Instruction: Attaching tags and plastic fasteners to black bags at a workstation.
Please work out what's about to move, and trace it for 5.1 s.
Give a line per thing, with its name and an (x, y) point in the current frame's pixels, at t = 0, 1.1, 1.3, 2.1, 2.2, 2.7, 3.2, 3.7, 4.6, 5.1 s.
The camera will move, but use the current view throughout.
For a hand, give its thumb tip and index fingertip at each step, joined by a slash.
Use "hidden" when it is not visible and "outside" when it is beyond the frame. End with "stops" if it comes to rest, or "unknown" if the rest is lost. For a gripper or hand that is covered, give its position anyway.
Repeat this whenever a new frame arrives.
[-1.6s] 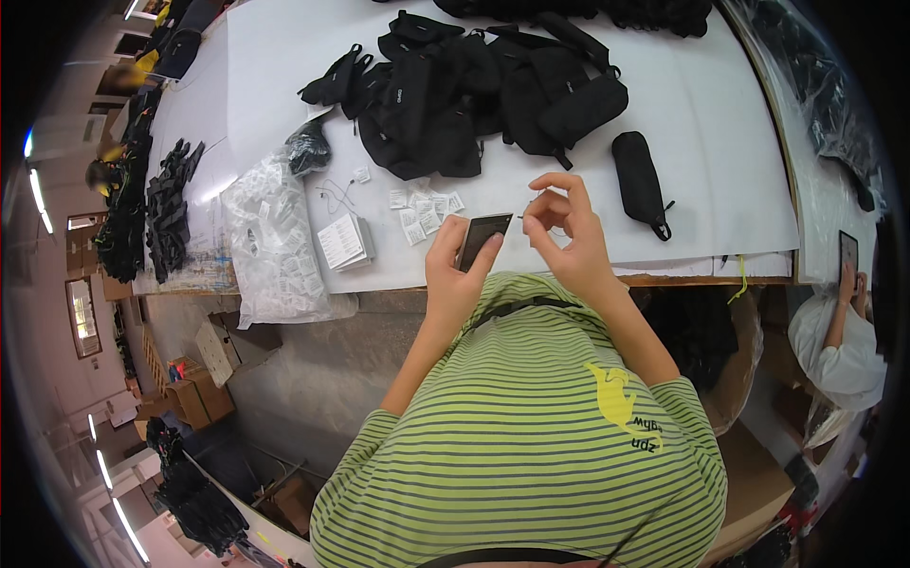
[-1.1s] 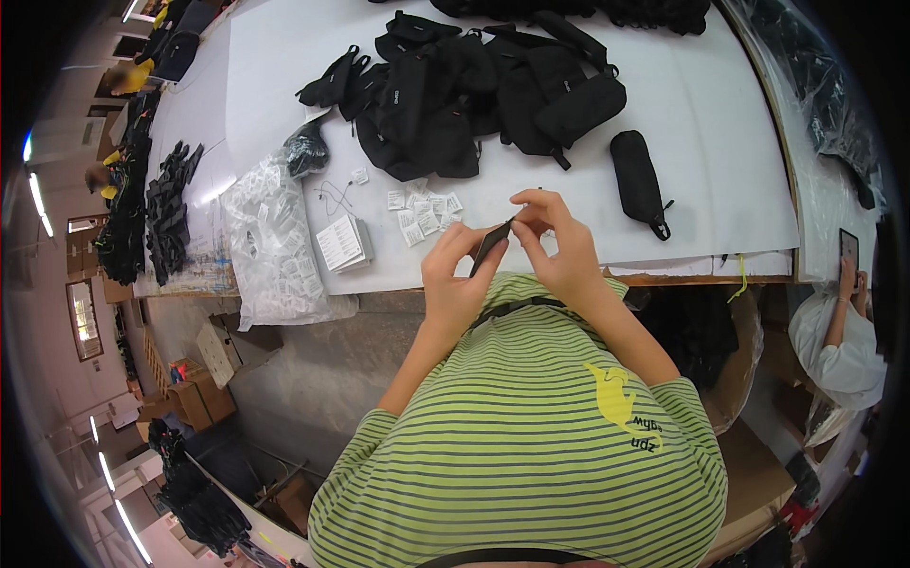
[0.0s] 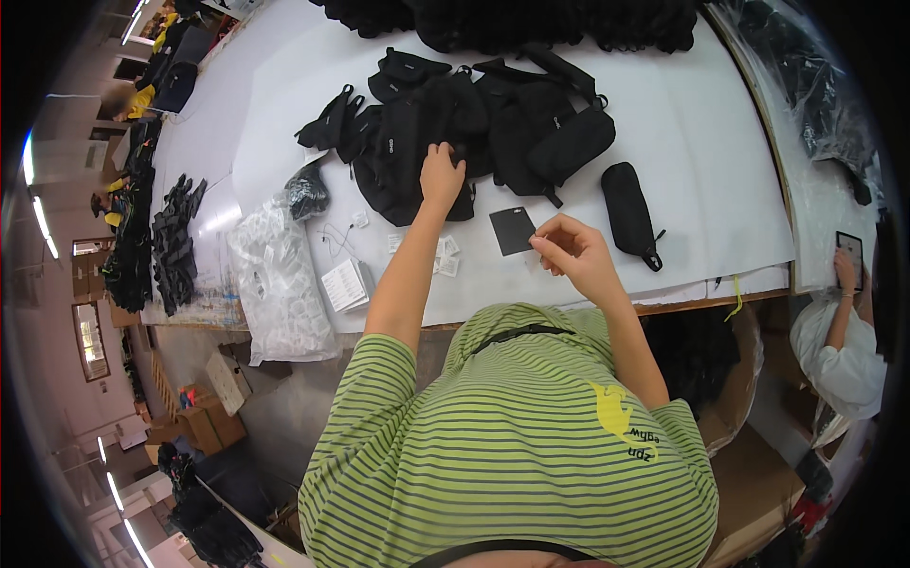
black zippered pouch: (435, 182) (466, 274) (471, 277) (475, 275) (475, 276) (475, 276) (475, 275) (475, 275) (479, 295) (468, 323)
black card hang tag: (512, 230) (503, 290) (515, 279) (518, 273) (516, 274) (518, 282) (519, 291) (517, 285) (537, 255) (521, 268)
thin black tag fastener: (540, 239) (498, 275) (515, 268) (507, 284) (506, 286) (502, 288) (509, 285) (512, 283) (530, 277) (529, 288)
left hand: (463, 160)/(450, 149) (462, 293)/(459, 289) (447, 289)/(452, 289) (503, 292)/(498, 291) (502, 292)/(498, 292) unknown
right hand: (537, 241)/(540, 245) (502, 283)/(503, 277) (521, 269)/(524, 265) (534, 261)/(533, 250) (522, 278)/(519, 267) (509, 299)/(508, 282) (516, 283)/(519, 285) (514, 279)/(521, 288) (549, 265)/(549, 281) (557, 264)/(554, 282)

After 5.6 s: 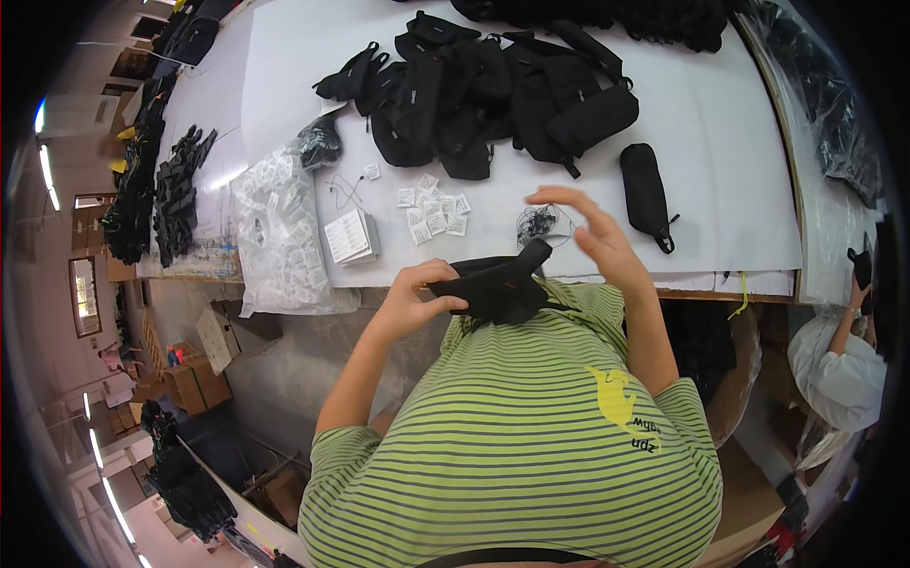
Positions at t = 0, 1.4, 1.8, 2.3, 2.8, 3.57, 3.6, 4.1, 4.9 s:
black zippered pouch: (492, 287) (486, 310) (529, 284) (526, 289) (530, 260) (481, 205) (483, 204) (494, 199) (484, 197)
black card hang tag: hidden (553, 187) (517, 232) hidden hidden hidden hidden hidden hidden
left hand: (463, 306)/(456, 290) (479, 361)/(469, 341) (508, 313)/(502, 292) (436, 214)/(422, 201) (429, 209)/(419, 199) (464, 212)/(481, 198) (466, 212)/(483, 197) (491, 218)/(488, 193) (471, 188)/(487, 182)
right hand: (566, 228)/(552, 208) (560, 181)/(551, 198) (530, 243)/(546, 228) (562, 318)/(571, 303) (572, 285)/(576, 277) (532, 250)/(538, 233) (534, 250)/(541, 234) (587, 212)/(565, 221) (530, 239)/(532, 229)

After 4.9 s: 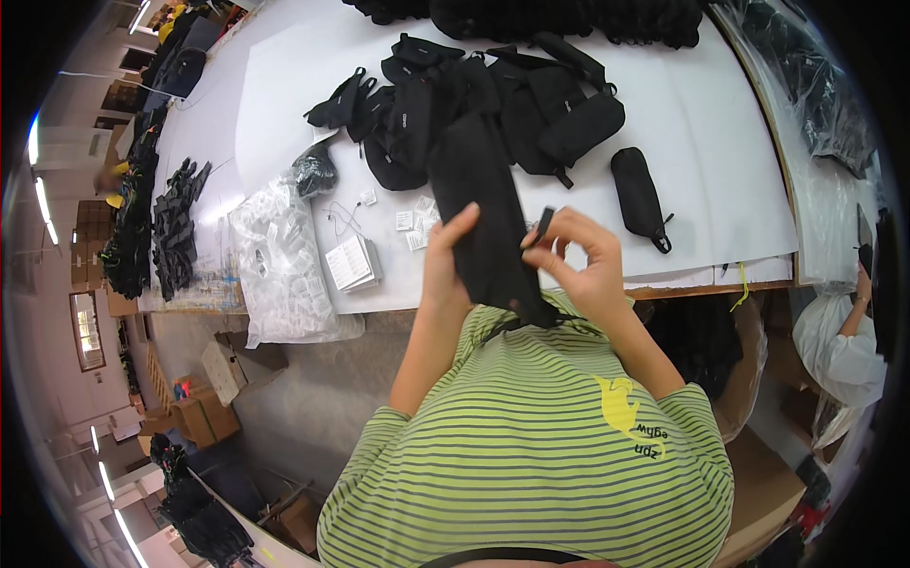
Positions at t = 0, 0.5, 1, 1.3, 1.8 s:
black zippered pouch: (483, 216) (475, 211) (474, 223) (455, 226) (557, 232)
left hand: (469, 208)/(485, 201) (472, 225)/(467, 204) (469, 232)/(466, 216) (435, 222)/(453, 207) (497, 237)/(476, 208)
right hand: (531, 254)/(532, 244) (559, 235)/(549, 202) (558, 217)/(554, 173) (538, 308)/(529, 269) (600, 249)/(589, 203)

